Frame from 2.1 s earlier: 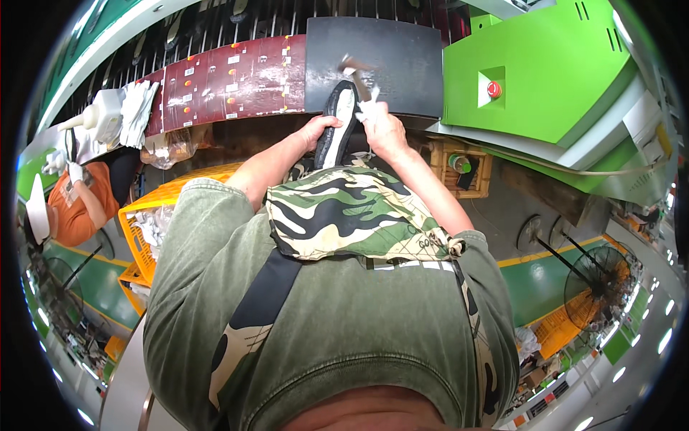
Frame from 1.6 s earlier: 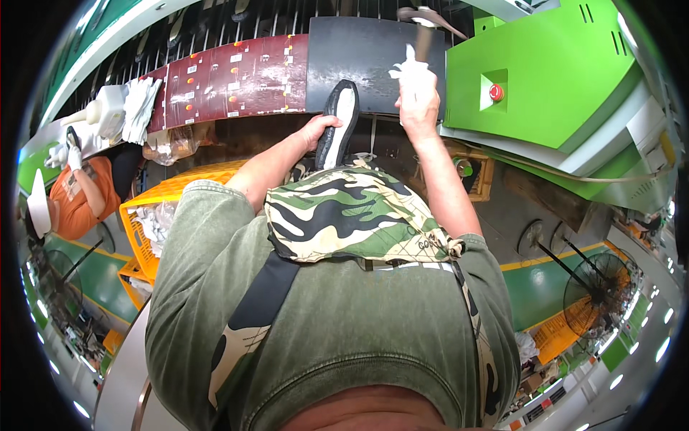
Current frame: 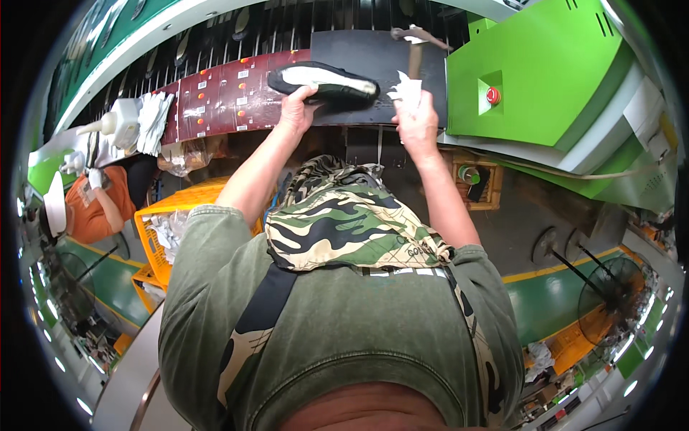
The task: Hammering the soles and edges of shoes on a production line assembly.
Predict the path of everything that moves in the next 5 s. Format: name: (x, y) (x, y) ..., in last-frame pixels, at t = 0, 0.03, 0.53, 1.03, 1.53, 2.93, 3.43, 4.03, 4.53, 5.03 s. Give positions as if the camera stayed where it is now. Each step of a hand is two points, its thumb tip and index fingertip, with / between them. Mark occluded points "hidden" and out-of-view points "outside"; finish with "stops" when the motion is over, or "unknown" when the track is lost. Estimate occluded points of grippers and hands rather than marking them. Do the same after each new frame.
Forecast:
claw hammer with white-wrapped handle: (413, 71) (410, 72) (386, 101) (391, 77) (419, 70) (397, 86) (413, 84) (383, 98) (407, 102) (391, 102)
black shoe with white insole: (324, 84) (325, 80) (331, 95) (340, 96) (340, 95) (347, 94) stops
left hand: (313, 87)/(313, 76) (312, 87)/(312, 77) (311, 118)/(315, 111) (323, 126)/(323, 122) (323, 126)/(322, 121) (328, 124)/(326, 117) (331, 123)/(329, 116) (327, 113)/(325, 107) stops
right hand: (396, 103)/(407, 98) (392, 104)/(404, 97) (382, 131)/(391, 128) (381, 109)/(394, 107) (396, 97)/(409, 97) (380, 108)/(396, 107) (390, 103)/(404, 102) (383, 128)/(394, 125) (387, 126)/(398, 120) (383, 131)/(394, 123)

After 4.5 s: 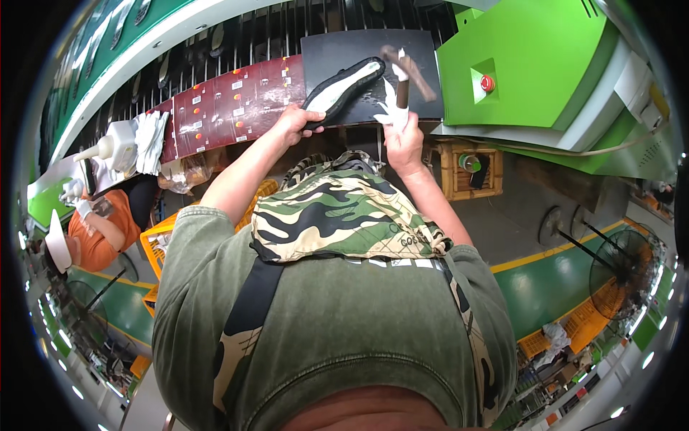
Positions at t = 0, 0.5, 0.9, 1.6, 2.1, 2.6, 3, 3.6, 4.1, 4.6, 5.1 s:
claw hammer with white-wrapped handle: (402, 97) (386, 98) (396, 113) (388, 125) (399, 176) (375, 264) (386, 230) (406, 108) (410, 53) (382, 69) (379, 60)
black shoe with white insole: (343, 91) (341, 91) (326, 86) (249, 29) stops
black shoe with white insole: hidden hidden hidden hidden hidden (368, 23) (340, 25) (326, 85) (330, 92) stops
left hand: (324, 115)/(321, 109) (325, 115)/(323, 110) (315, 108)/(317, 108) (258, 32)/(262, 35) (350, 18)/(349, 22) (367, 12)/(374, 20) (345, 16)/(345, 19) (308, 118)/(308, 116) (319, 128)/(316, 128) stops
right hand: (385, 122)/(394, 115) (381, 127)/(391, 119) (384, 135)/(392, 135) (375, 149)/(386, 149) (384, 197)/(393, 200) (363, 268)/(363, 271) (373, 240)/(379, 243) (398, 132)/(410, 127) (395, 86)/(405, 82) (377, 89)/(391, 81) (376, 88)/(391, 82)

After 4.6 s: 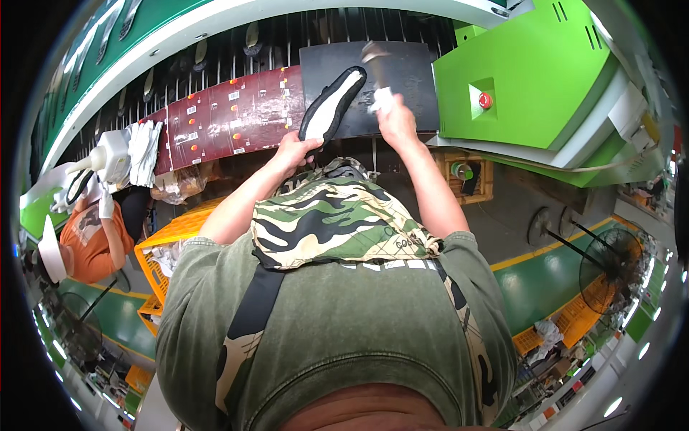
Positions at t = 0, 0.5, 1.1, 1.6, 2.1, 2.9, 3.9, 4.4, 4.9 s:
claw hammer with white-wrapped handle: (382, 84) (380, 75) (377, 89) (376, 99) (365, 104) (379, 104) (463, 77) (426, 80) (421, 83)
black shoe with white insole: (332, 106) (331, 105) (332, 106) (331, 104) (332, 103) (328, 91) (373, 72) stops
left hand: (321, 141)/(317, 141) (320, 139)/(315, 140) (320, 138)/(315, 138) (319, 136)/(315, 136) (320, 135)/(316, 135) (305, 111)/(296, 102) (380, 62)/(380, 46) (374, 63)/(374, 47) (384, 67)/(386, 51)
right hand: (377, 104)/(390, 95) (376, 103)/(390, 97) (374, 119)/(386, 114) (375, 125)/(385, 119) (369, 133)/(379, 128) (374, 132)/(381, 130) (429, 112)/(431, 106) (426, 118)/(425, 112) (429, 120)/(434, 114)

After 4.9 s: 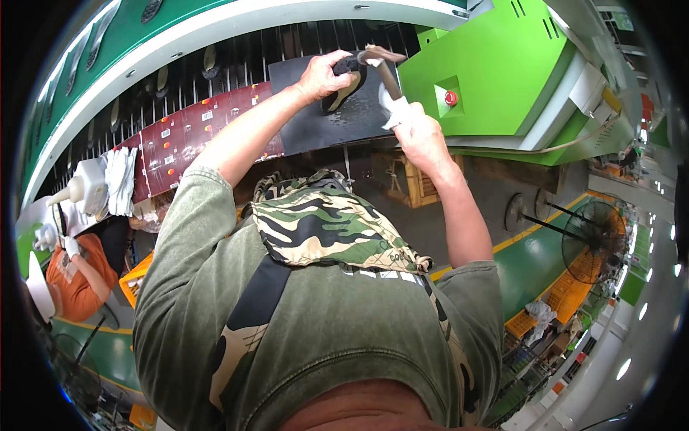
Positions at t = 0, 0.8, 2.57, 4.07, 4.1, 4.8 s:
claw hammer with white-wrapped handle: (391, 88) (416, 98) (336, 133) (369, 119) (343, 140) (368, 103)
black shoe with white insole: (343, 85) (330, 95) (314, 170) stops
left hand: (353, 77)/(354, 60) (333, 96)/(332, 80) (319, 164)/(319, 163) stops
right hand: (401, 123)/(404, 116) (397, 125)/(400, 124) (347, 144)/(355, 137) (356, 151)/(361, 145) (350, 165)/(356, 159) (353, 131)/(360, 125)

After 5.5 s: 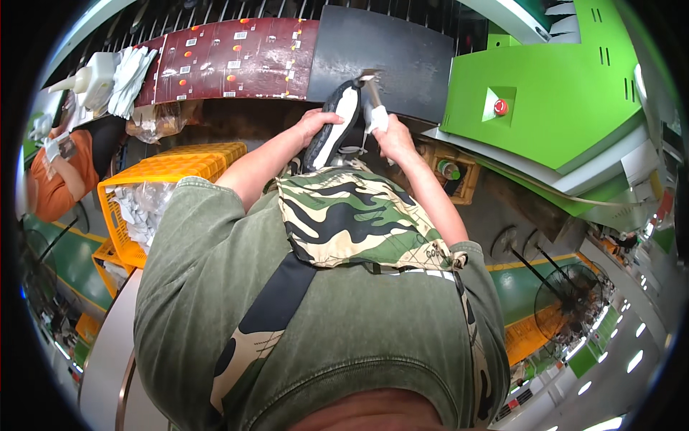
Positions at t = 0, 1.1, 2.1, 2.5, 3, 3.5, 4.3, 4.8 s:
claw hammer with white-wrapped handle: (376, 103) (402, 108) (393, 82) (393, 88) (386, 95) (370, 99) (398, 118) (392, 120)
black shoe with white insole: (334, 124) (321, 51) (325, 69) (326, 70) (324, 72) (325, 73) (319, 62) outside
left hand: (340, 120)/(340, 118) (301, 46)/(299, 40) (309, 73)/(303, 67) (312, 75)/(305, 70) (313, 77)/(305, 69) (311, 80)/(304, 72) (291, 77)/(299, 82) outside
right hand: (375, 128)/(384, 127) (393, 133)/(398, 133) (389, 107)/(402, 105) (386, 117)/(397, 114) (380, 123)/(393, 117) (367, 127)/(377, 121) (381, 138)/(386, 140) (372, 140)/(381, 143)

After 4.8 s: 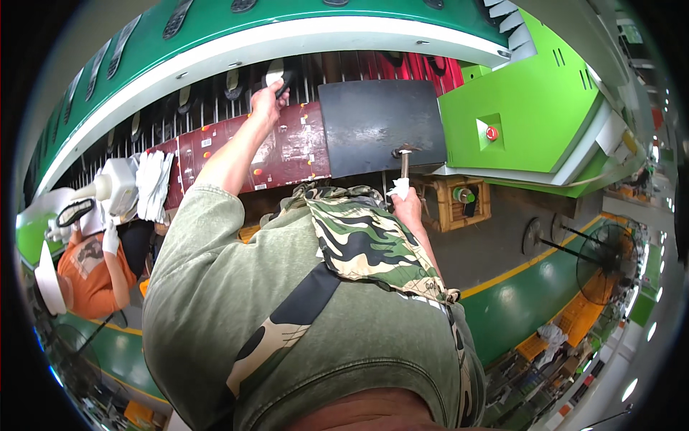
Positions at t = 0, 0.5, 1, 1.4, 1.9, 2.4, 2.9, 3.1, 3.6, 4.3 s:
claw hammer with white-wrapped handle: (405, 172) (403, 177) (397, 178) (402, 225) (385, 286) (424, 200) (414, 165) (425, 153) (423, 112) (452, 109)
black shoe with white insole: (277, 77) (293, 72) (289, 73) hidden hidden hidden hidden hidden hidden hidden
black shoe with white insole: hidden hidden hidden hidden hidden (357, 88) (365, 122) (372, 117) (383, 115) (385, 115)
left hand: (281, 79)/(283, 83) (300, 76)/(300, 78) (345, 75)/(345, 82) (377, 55)/(374, 53) (379, 56)/(378, 57) (346, 101)/(344, 105) (355, 115)/(348, 98) (376, 103)/(372, 86) (398, 104)/(393, 90) (406, 102)/(401, 89)
right hand: (394, 195)/(401, 194) (391, 198)/(397, 199) (383, 198)/(392, 199) (389, 243)/(398, 244) (375, 292)/(380, 297) (412, 221)/(418, 222) (407, 188)/(415, 185) (420, 178)/(423, 178) (428, 144)/(427, 134) (433, 145)/(434, 141)

